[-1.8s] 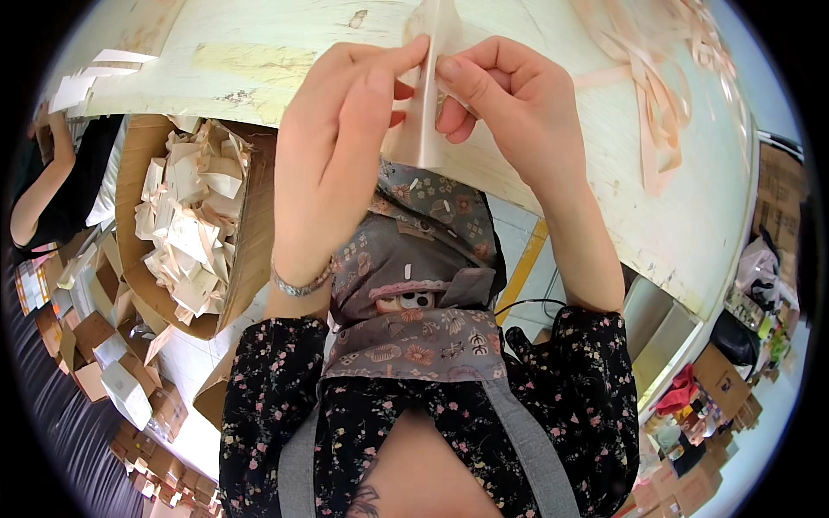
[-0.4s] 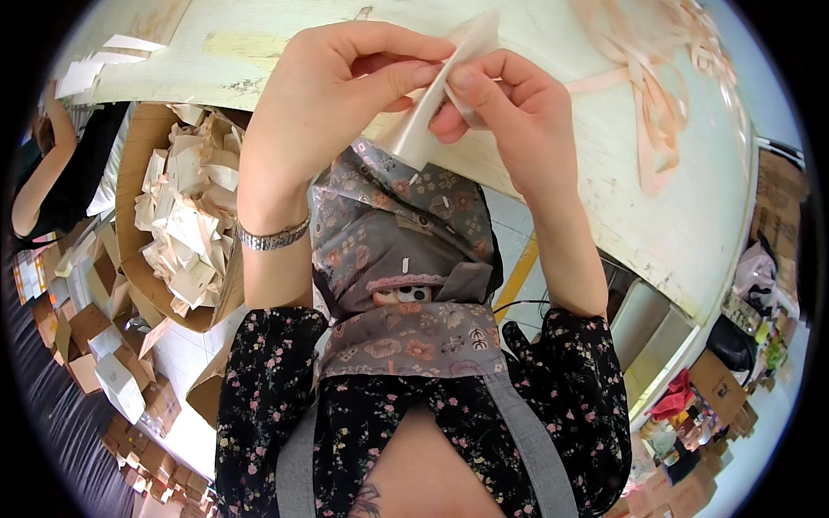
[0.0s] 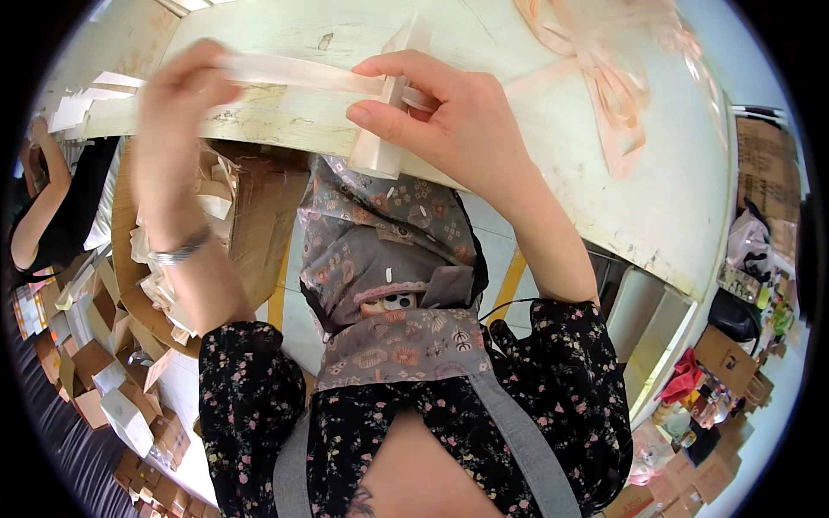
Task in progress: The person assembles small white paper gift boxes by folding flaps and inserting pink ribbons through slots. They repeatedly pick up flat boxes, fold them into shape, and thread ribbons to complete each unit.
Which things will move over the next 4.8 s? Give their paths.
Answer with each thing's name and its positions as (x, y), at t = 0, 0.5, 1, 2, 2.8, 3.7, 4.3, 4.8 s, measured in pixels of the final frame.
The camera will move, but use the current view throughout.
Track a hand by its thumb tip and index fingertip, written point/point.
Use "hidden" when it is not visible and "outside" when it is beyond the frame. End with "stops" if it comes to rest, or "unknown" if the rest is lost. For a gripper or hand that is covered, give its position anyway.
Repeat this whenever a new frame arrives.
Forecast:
white paper gift box: (391, 101) (377, 116) (395, 117) (447, 146) (398, 94) (385, 87) (347, 84) (397, 72)
pink satin ribbon: (324, 78) (449, 0) outside outside (404, 6) (372, 54) (335, 42) (392, 58)
left hand: (218, 78)/(230, 61) outside (418, 22)/(415, 1) (428, 9)/(467, 75) outside/(437, 25) (359, 55)/(351, 40) (373, 142)/(336, 58) (364, 64)/outside
right hand: (353, 121)/(365, 75) outside outside outside outside outside outside (456, 63)/outside

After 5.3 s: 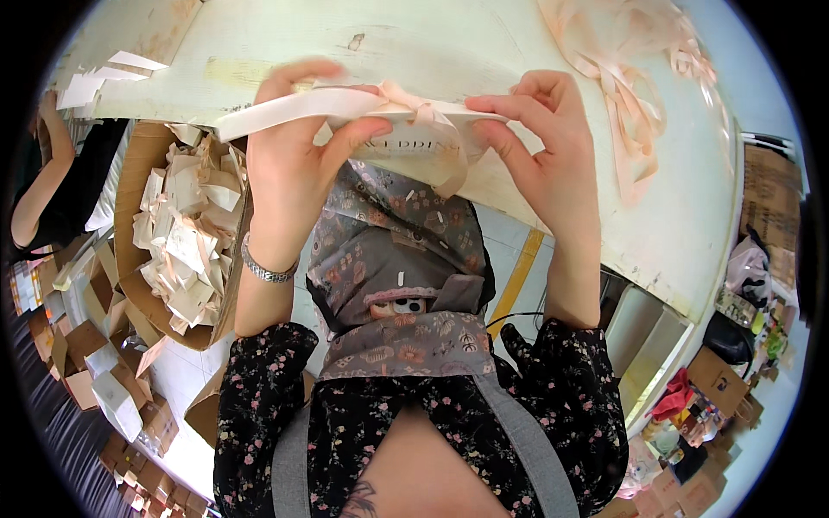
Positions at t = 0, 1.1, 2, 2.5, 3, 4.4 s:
white paper gift box: (408, 129) (398, 118) (403, 116) (396, 114) (383, 124) (435, 116)
pink satin ribbon: (404, 101) (424, 91) (417, 91) (399, 94) (415, 116) (406, 92)
left hand: (384, 123)/(368, 90) (387, 92)/(366, 64) (347, 61)/(344, 59) (320, 161)/(331, 157) (406, 139)/(406, 130) (397, 67)/(383, 39)
right hand: (489, 127)/(482, 94) (440, 103)/(454, 101) (431, 111)/(446, 113) (438, 111)/(449, 102) (406, 92)/(394, 78) (456, 100)/(475, 87)

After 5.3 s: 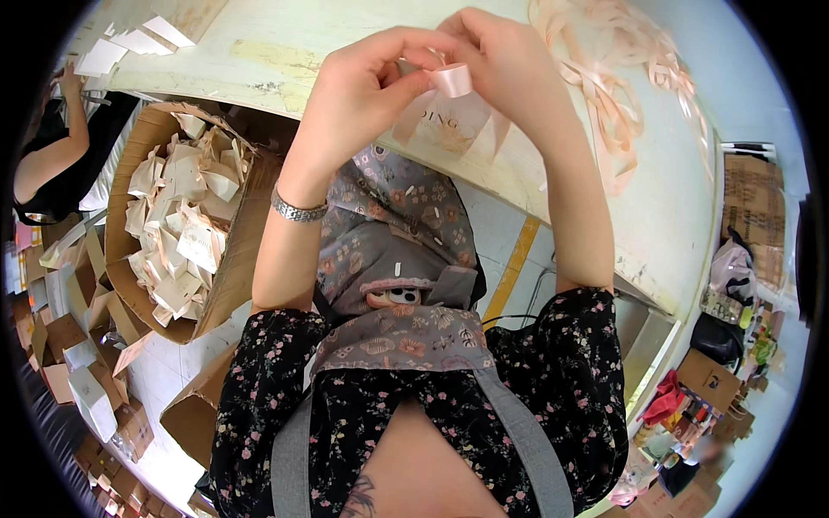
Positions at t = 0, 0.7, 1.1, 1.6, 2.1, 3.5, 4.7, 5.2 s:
white paper gift box: (443, 117) (441, 85) (420, 107) (413, 112) (416, 114) hidden hidden hidden
pink satin ribbon: (449, 80) (440, 66) (435, 54) (435, 77) (433, 88) hidden hidden hidden
white paper gift box: hidden hidden hidden hidden hidden outside (433, 93) (443, 99)
left hand: (425, 74)/(437, 43) (420, 40)/(437, 24) (416, 54)/(429, 39) (416, 90)/(418, 45) (417, 86)/(412, 76) (99, 189)/(79, 195) (376, 71)/(363, 55) (400, 57)/(411, 53)
right hand: (453, 42)/(455, 41) (438, 73)/(431, 70) (442, 54)/(447, 38) (431, 82)/(440, 67) (445, 93)/(458, 69) outside (483, 93)/(493, 80) (490, 80)/(478, 64)

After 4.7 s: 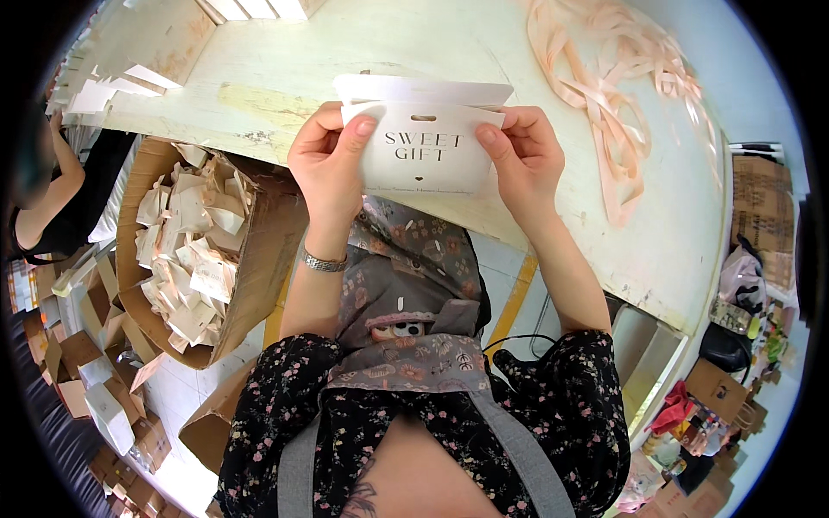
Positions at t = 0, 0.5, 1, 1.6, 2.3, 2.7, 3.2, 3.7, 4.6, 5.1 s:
white paper gift box: (422, 140) (432, 147) (399, 147) (443, 142) (439, 120) (440, 121) (432, 133) (432, 132) (444, 166) (450, 188)
pink satin ribbon: hidden hidden hidden (637, 80) (498, 197) (490, 196) (493, 197) (504, 198) (491, 80) (484, 71)
left hand: (362, 119)/(347, 100) (384, 104)/(395, 98) (371, 150)/(357, 117) (414, 144)/(413, 125) (428, 130)/(413, 115) (433, 135)/(423, 116) (423, 104)/(424, 86) (419, 111)/(411, 108) (465, 106)/(465, 72) (473, 86)/(493, 116)
right hand: (475, 135)/(486, 120) (482, 121)/(468, 105) (535, 80)/(520, 72) (635, 39)/(629, 45) (459, 129)/(463, 133) (456, 120)/(447, 130) (443, 114)/(446, 116) (430, 118)/(432, 100) (510, 48)/(488, 66) (529, 19)/(488, 13)

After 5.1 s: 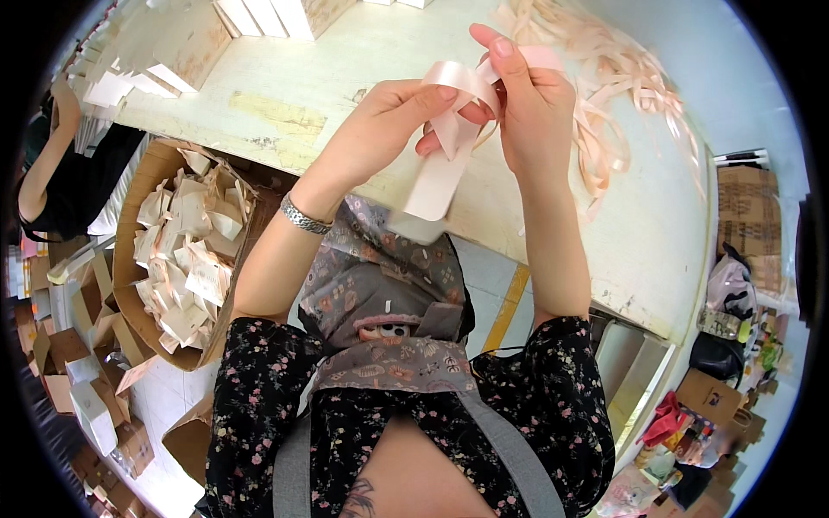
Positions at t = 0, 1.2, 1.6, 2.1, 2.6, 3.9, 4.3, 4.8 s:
white paper gift box: (434, 188) (435, 93) (414, 132) (418, 152) (413, 165) (404, 151) stops
pink satin ribbon: (464, 88) (419, 118) (418, 122) (420, 135) (414, 142) (411, 124) (409, 127) (417, 134)
left hand: (454, 101)/(472, 127) (393, 148)/(394, 143) (383, 133)/(378, 57) (391, 145)/(378, 113) (388, 148)/(378, 127) (381, 126)/(386, 113) (390, 121)/(374, 126) (365, 112)/(351, 105)
right hand: (501, 42)/(469, 39) (457, 45)/(452, 40) (430, 68)/(422, 66) (464, 152)/(479, 94) (449, 170)/(457, 132) (435, 146)/(437, 146) (424, 141)/(437, 141) (432, 145)/(441, 147)

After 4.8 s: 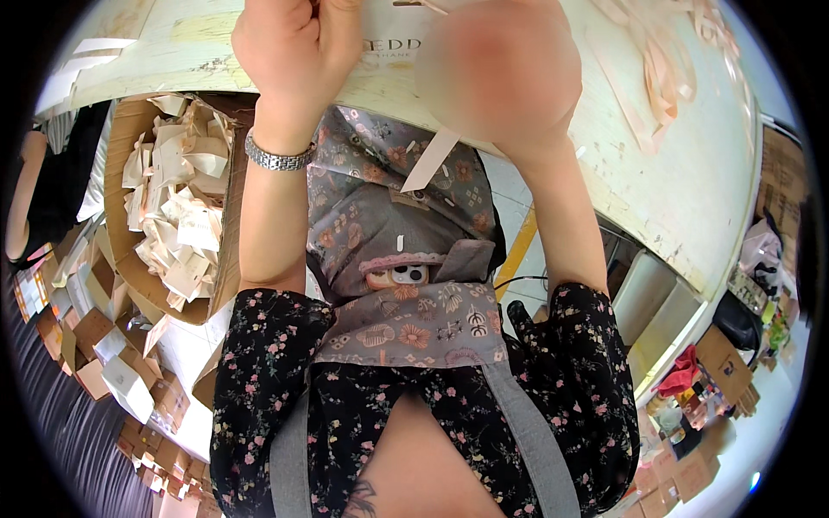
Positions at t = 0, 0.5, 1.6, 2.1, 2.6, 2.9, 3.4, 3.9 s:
white paper gift box: (404, 41) (377, 25) (440, 26) (443, 27) (463, 31) (466, 39) (487, 38) (525, 39)
pink satin ribbon: (427, 10) (364, 21) (445, 9) outside outside outside outside (464, 8)
left hand: outside (306, 133)/(324, 117) outside outside outside outside outside outside
right hand: (452, 26)/(469, 28) outside outside outside (543, 10)/(567, 6) outside outside (430, 61)/(453, 34)

